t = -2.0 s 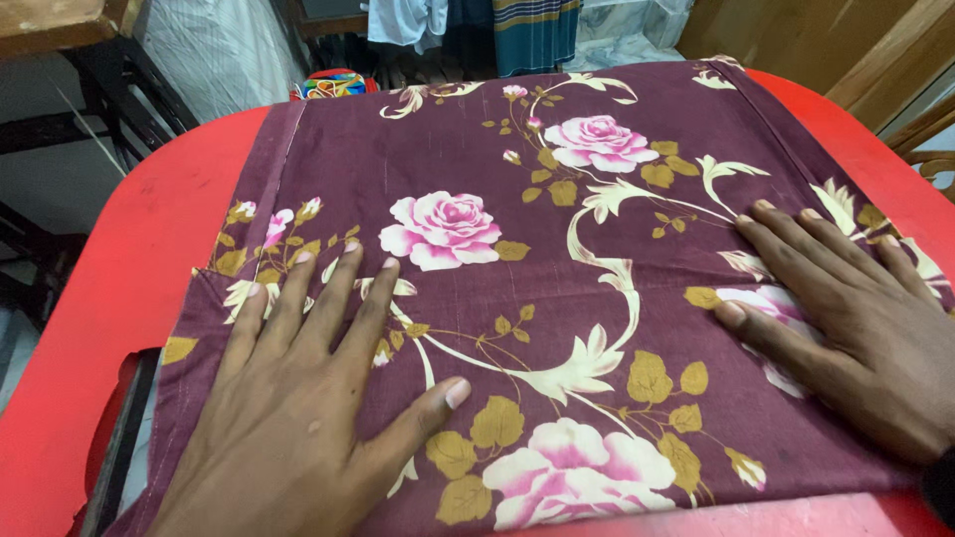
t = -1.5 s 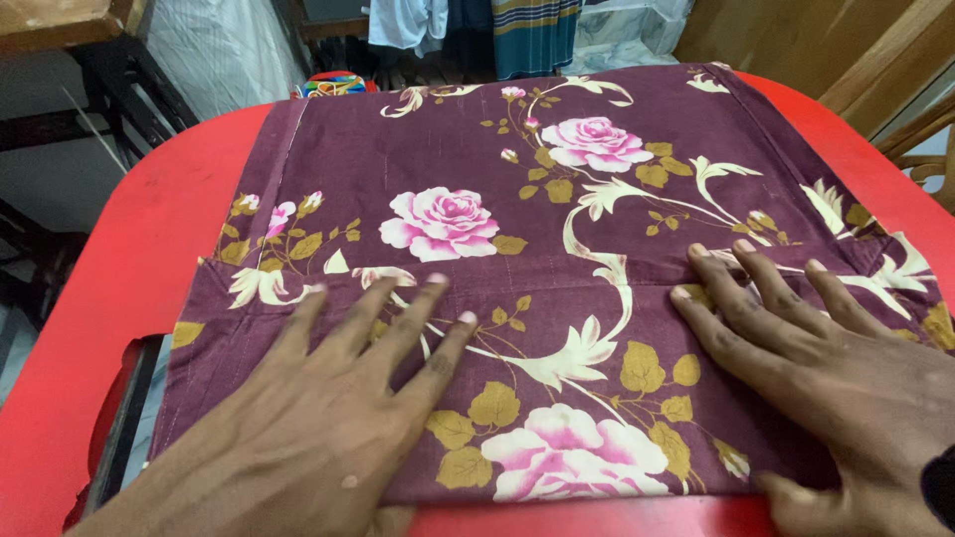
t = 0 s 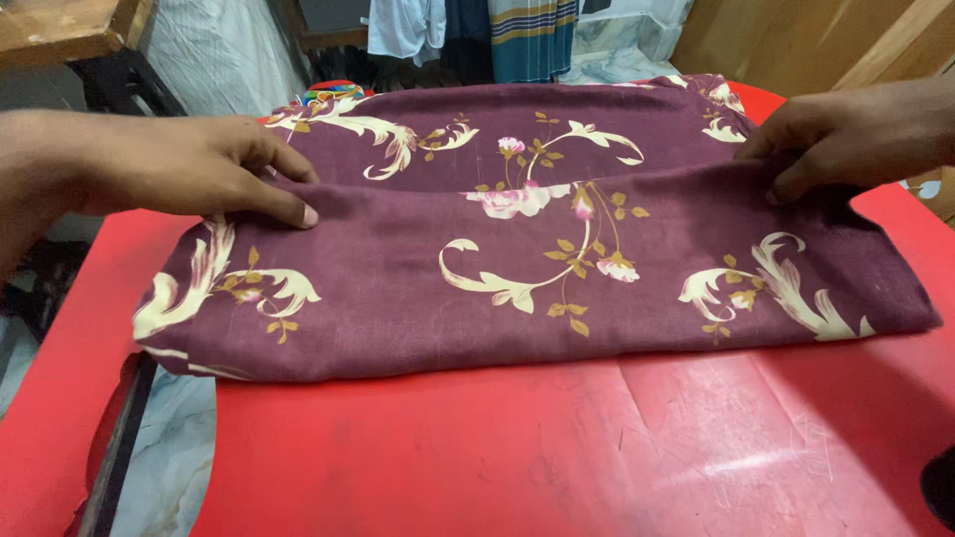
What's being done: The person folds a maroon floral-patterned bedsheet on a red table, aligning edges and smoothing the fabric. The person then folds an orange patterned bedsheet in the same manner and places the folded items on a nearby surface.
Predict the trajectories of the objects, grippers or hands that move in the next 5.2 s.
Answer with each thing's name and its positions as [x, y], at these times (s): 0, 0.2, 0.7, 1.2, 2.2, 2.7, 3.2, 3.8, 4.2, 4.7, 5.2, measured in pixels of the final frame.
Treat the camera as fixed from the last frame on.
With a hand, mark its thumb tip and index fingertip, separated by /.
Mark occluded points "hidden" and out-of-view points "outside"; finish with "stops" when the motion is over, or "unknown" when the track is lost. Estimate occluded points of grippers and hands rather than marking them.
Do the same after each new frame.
left hand: [310, 219]/[306, 193] [308, 205]/[309, 204] [248, 189]/[263, 185] [216, 269]/[192, 265] [166, 272]/[142, 261] [486, 292]/[440, 198] [373, 272]/[290, 195] [389, 234]/[313, 168] [499, 277]/[456, 190] [262, 208]/[215, 188] [226, 228]/[178, 237]
right hand: [781, 200]/[746, 194] [774, 207]/[744, 199] [773, 186]/[785, 194] [846, 179]/[838, 173] [641, 275]/[642, 186] [570, 302]/[585, 204] [733, 273]/[734, 182] [686, 246]/[699, 162] [566, 284]/[578, 197] [667, 261]/[692, 173] [668, 260]/[694, 174]

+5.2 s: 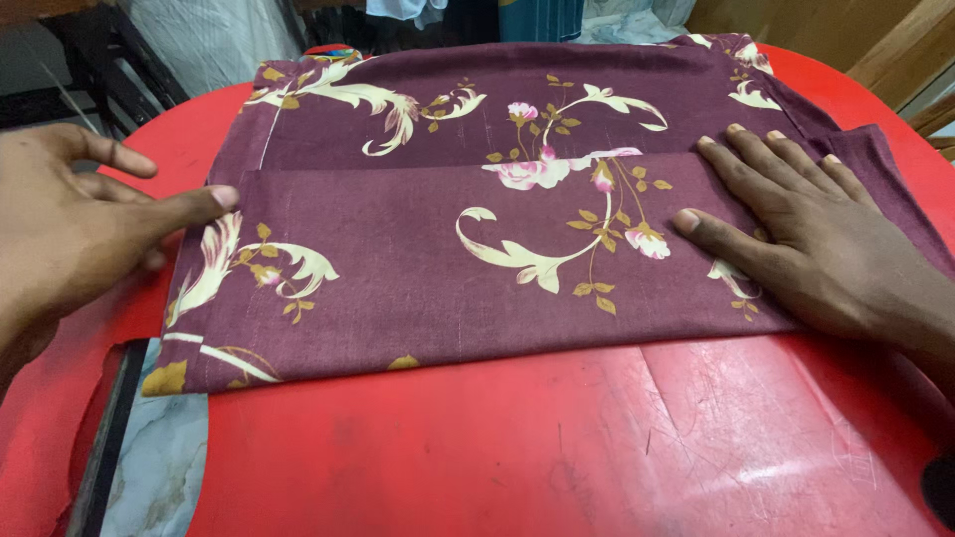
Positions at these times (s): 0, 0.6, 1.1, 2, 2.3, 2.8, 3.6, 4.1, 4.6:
maroon floral bedsheet: [530, 206] [530, 205] [523, 205] [532, 219] [546, 264] [540, 264] [540, 261] [536, 257] [544, 262]
left hand: [218, 196]/[167, 206] [238, 216]/[210, 243] [220, 220]/[191, 238] [448, 265]/[396, 169] [441, 264]/[381, 210] [473, 192]/[461, 181] [469, 179]/[450, 173] [459, 165]/[452, 154] [395, 96]/[371, 91]
right hand: [687, 233]/[716, 141] [688, 238]/[713, 140] [686, 241]/[713, 143] [694, 257]/[717, 158] [722, 263]/[751, 189] [660, 183]/[662, 172] [655, 187]/[663, 169] [690, 130]/[693, 122] [673, 90]/[684, 82]

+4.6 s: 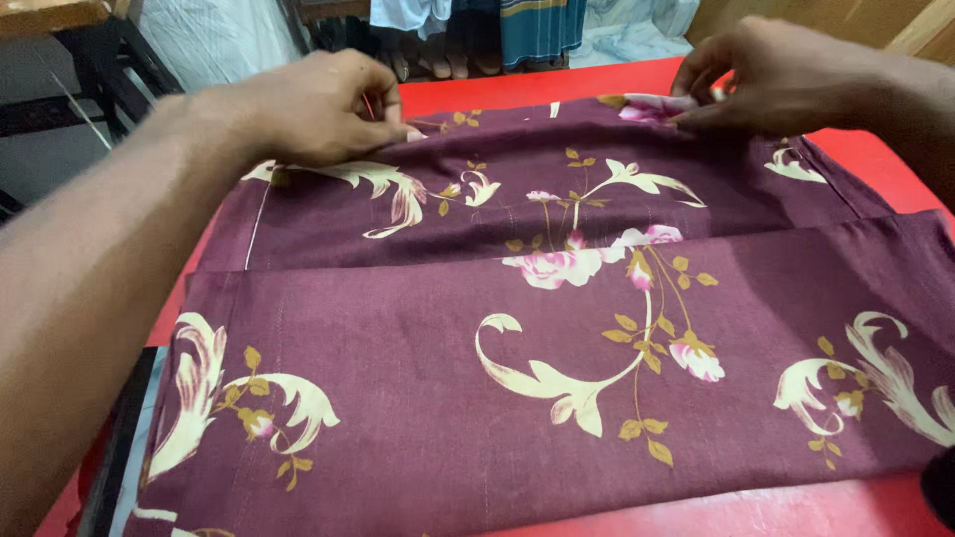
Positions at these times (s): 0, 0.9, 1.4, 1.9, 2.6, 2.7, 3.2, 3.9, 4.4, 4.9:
left hand: [401, 126]/[376, 120] [512, 186]/[500, 148] [510, 207]/[503, 186] [501, 198]/[496, 188] [500, 193]/[485, 185] [502, 200]/[477, 194] [514, 133]/[489, 101] [520, 107]/[504, 99] stops
right hand: [680, 121]/[690, 112] [576, 205]/[572, 141] [614, 187]/[608, 158] [616, 198]/[614, 183] [618, 204]/[620, 186] [610, 211]/[621, 194] [578, 194]/[590, 159] [560, 177]/[556, 161] [545, 191]/[554, 173] [551, 197]/[565, 193]

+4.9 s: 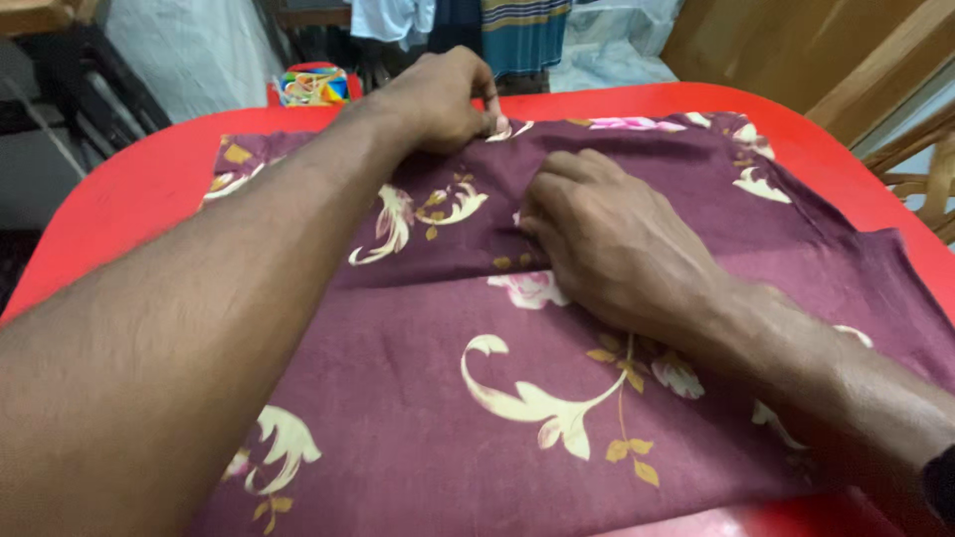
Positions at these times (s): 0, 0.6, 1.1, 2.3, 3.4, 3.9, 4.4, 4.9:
maroon floral bedsheet: [530, 313] [531, 317] [528, 311] [518, 315] [522, 316] [537, 323] [545, 328] [536, 321]
left hand: [501, 134]/[487, 121] [508, 123]/[500, 115] [567, 119]/[546, 105] [378, 164]/[346, 106] [192, 257]/[201, 216] [119, 422]/[141, 380] [393, 259]/[376, 224] [462, 355]/[397, 205]
right hand: [527, 228]/[542, 223] [607, 200]/[603, 187] [612, 218]/[615, 206] [666, 143]/[657, 98] [801, 259]/[813, 234] [825, 357]/[852, 332] [818, 268]/[839, 211] [726, 302]/[777, 201]

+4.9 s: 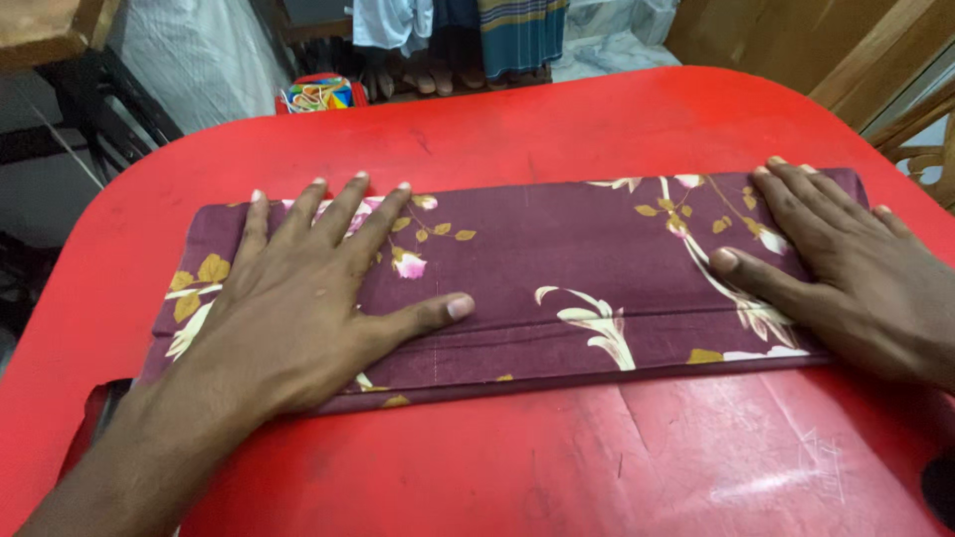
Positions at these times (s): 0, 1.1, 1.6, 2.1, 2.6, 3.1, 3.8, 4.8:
maroon floral bedsheet: [530, 286] [523, 224] [516, 223] [516, 223] [523, 209] [526, 213] [507, 220] [570, 215]
left hand: [461, 317]/[398, 186] [487, 312]/[428, 160] [483, 318]/[413, 158] [488, 303]/[400, 157] [428, 249]/[337, 170] [310, 207]/[309, 229] [300, 278]/[262, 172] [526, 91]/[481, 56]
right hand: [714, 267]/[761, 170] [648, 156]/[687, 127] [661, 174]/[729, 80] [688, 168]/[750, 88] [542, 73]/[560, 41] [465, 88]/[436, 117] [430, 97]/[441, 93] [641, 102]/[521, 165]

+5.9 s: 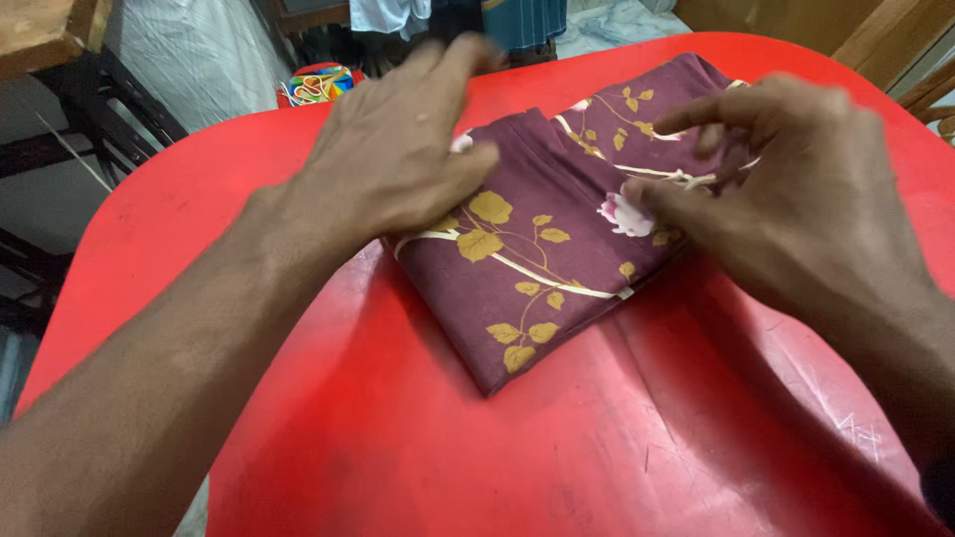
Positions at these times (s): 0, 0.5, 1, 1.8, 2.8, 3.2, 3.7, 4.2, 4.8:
left hand: [491, 147]/[493, 82] [529, 142]/[500, 142] [537, 134]/[521, 101] [522, 133]/[523, 130] [591, 155]/[543, 146] [607, 223]/[554, 117] [592, 249]/[543, 133] [597, 290]/[534, 139] [600, 312]/[533, 147]
right hand: [629, 191]/[661, 130] [621, 227]/[643, 237] [656, 225]/[667, 218] [665, 232]/[668, 206] [653, 245]/[666, 216] [615, 230]/[549, 156] [587, 283]/[576, 194] [645, 211]/[632, 115] [699, 197]/[751, 94]

